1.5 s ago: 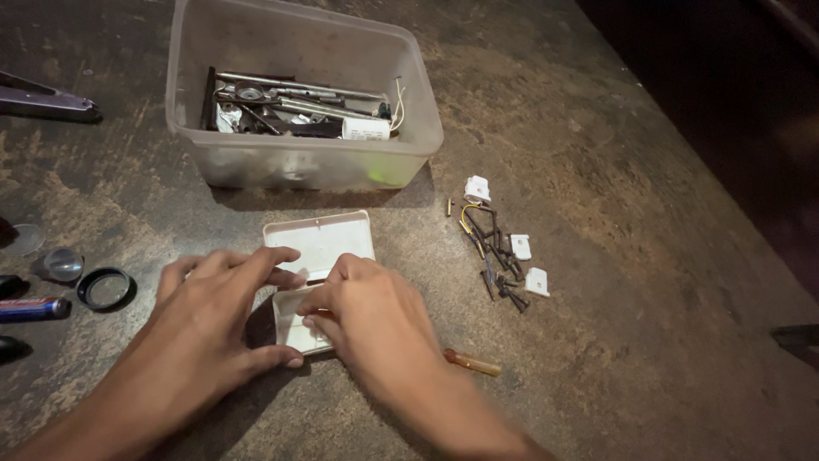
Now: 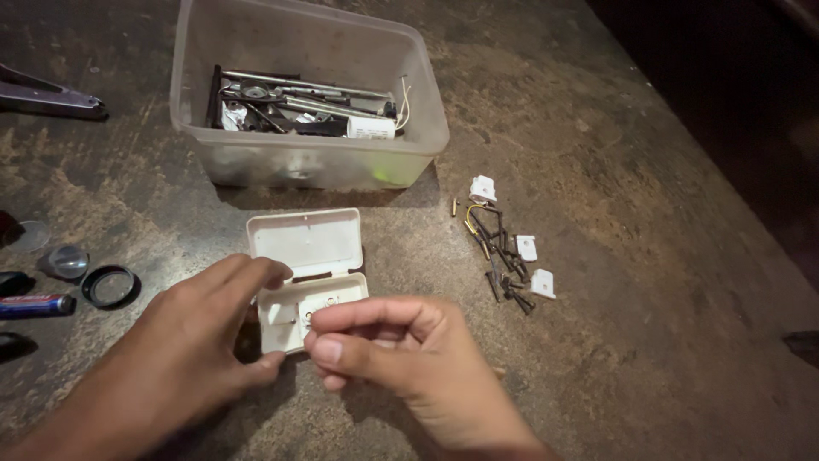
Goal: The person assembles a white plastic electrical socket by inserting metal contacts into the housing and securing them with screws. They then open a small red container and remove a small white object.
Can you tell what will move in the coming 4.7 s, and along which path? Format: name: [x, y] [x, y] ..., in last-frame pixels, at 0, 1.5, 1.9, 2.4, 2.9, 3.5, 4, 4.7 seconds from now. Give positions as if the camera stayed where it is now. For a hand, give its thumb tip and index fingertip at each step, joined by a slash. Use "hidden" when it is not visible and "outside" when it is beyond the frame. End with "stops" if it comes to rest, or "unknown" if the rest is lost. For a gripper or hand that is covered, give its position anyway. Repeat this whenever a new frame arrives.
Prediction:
white hinged plastic socket box: [308, 282] [287, 270] [296, 261] [295, 256] [300, 251] [285, 250] [280, 254] [267, 245]
left hand: [274, 366]/[277, 284] [274, 367]/[276, 276] [274, 364]/[283, 265] [279, 360]/[277, 252] [279, 352]/[270, 251] [281, 360]/[268, 276] [284, 358]/[263, 276] [302, 362]/[248, 291]
right hand: [327, 348]/[316, 325] [286, 331]/[274, 315] [296, 336]/[293, 325] [287, 330]/[283, 317] [284, 329]/[277, 310] [294, 323]/[294, 320] [293, 329]/[300, 326] [284, 315]/[299, 299]

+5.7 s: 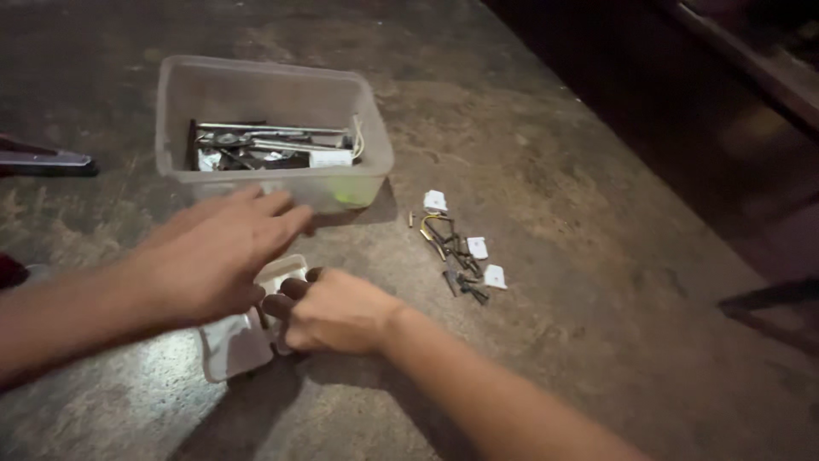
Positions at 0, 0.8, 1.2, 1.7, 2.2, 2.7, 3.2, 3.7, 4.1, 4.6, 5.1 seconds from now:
white hinged plastic socket box: [258, 320] [291, 348] [313, 346] [310, 341] [316, 338] [315, 348] stops
left hand: [271, 303]/[295, 229] [278, 345]/[298, 281] [287, 353]/[289, 285] [291, 344]/[301, 276] [298, 345]/[307, 272] [292, 346]/[302, 283] [273, 331]/[286, 303] [274, 334]/[287, 300] [275, 335]/[286, 301] [273, 332]/[288, 298] [277, 343]/[288, 301]
right hand: [308, 340]/[314, 335] [327, 322]/[336, 317] [337, 311]/[346, 310] [343, 307]/[347, 305] [344, 305]/[348, 303] [346, 309]/[350, 302] [346, 317]/[351, 315] [339, 312]/[340, 308] [340, 311]/[347, 312] stops

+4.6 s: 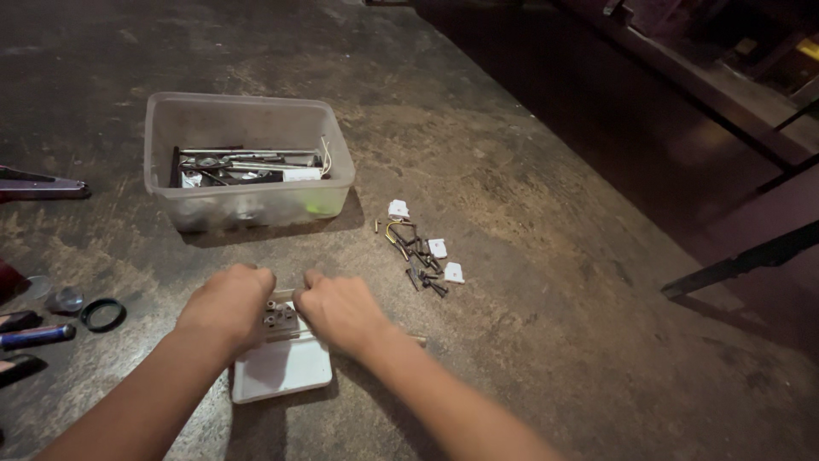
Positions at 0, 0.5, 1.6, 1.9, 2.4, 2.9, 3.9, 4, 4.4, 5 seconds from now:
left hand: [248, 331]/[260, 301] [252, 341]/[259, 304] [263, 350]/[266, 299] stops
right hand: [309, 306]/[313, 309] [312, 307]/[315, 304] [321, 307]/[324, 306] [312, 306]/[319, 306] [311, 316]/[332, 310] [314, 306]/[321, 307] [312, 301]/[314, 297] stops

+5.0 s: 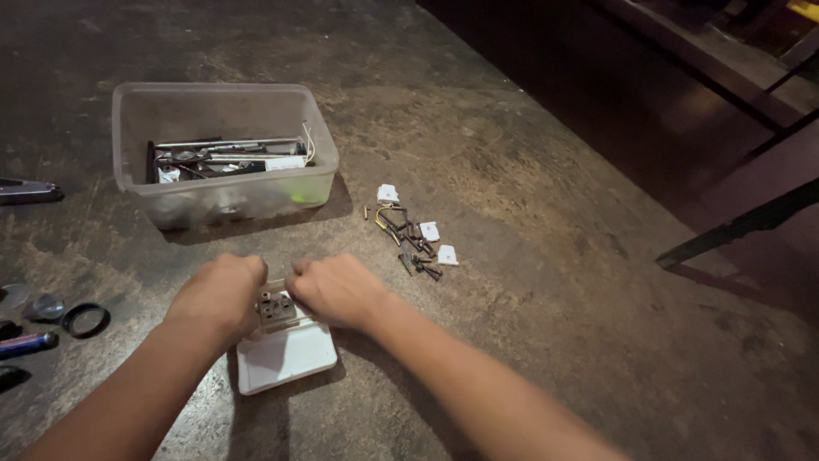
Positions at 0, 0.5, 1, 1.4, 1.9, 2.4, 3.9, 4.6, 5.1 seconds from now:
right hand: [301, 295]/[304, 290] [303, 290]/[310, 290] [304, 294]/[317, 295] [302, 293]/[302, 289] [307, 297]/[304, 287] [306, 296]/[310, 288] [311, 307]/[301, 302] [338, 318]/[314, 315] [334, 310]/[304, 292]

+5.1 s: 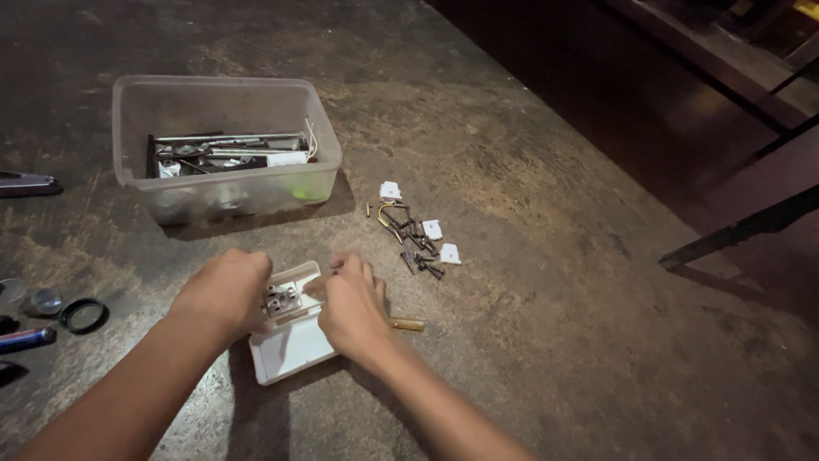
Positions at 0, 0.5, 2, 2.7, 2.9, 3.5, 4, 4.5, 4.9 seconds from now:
right hand: [335, 307]/[305, 288] [313, 299]/[306, 290] [311, 299]/[309, 290] [303, 284]/[309, 284] [317, 299]/[314, 283] [304, 293]/[309, 284] [309, 297]/[316, 286] [312, 292]/[313, 288] [315, 299]/[312, 292]

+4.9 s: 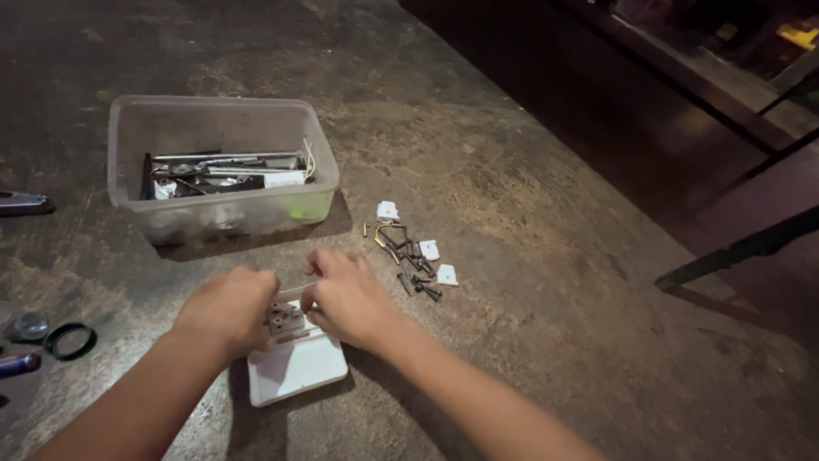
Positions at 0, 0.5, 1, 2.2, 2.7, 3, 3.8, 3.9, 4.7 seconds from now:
white hinged plastic socket box: [294, 342] [291, 343] [292, 343] [296, 340] [298, 342] [296, 344] [321, 299] [316, 274] [335, 274]
left hand: [263, 347]/[263, 304] [254, 345]/[263, 305] [254, 345]/[262, 304] [258, 344]/[265, 306] [260, 347]/[264, 304] [274, 350]/[262, 317] [281, 279]/[298, 238] [290, 296]/[302, 241] [310, 278]/[323, 199]
right hand: [313, 319]/[309, 311] [309, 310]/[315, 300] [306, 322]/[328, 301] [309, 313]/[328, 302] [313, 306]/[323, 287] [335, 304]/[355, 284] [336, 310]/[334, 246] [355, 272]/[353, 230] [358, 317]/[419, 307]

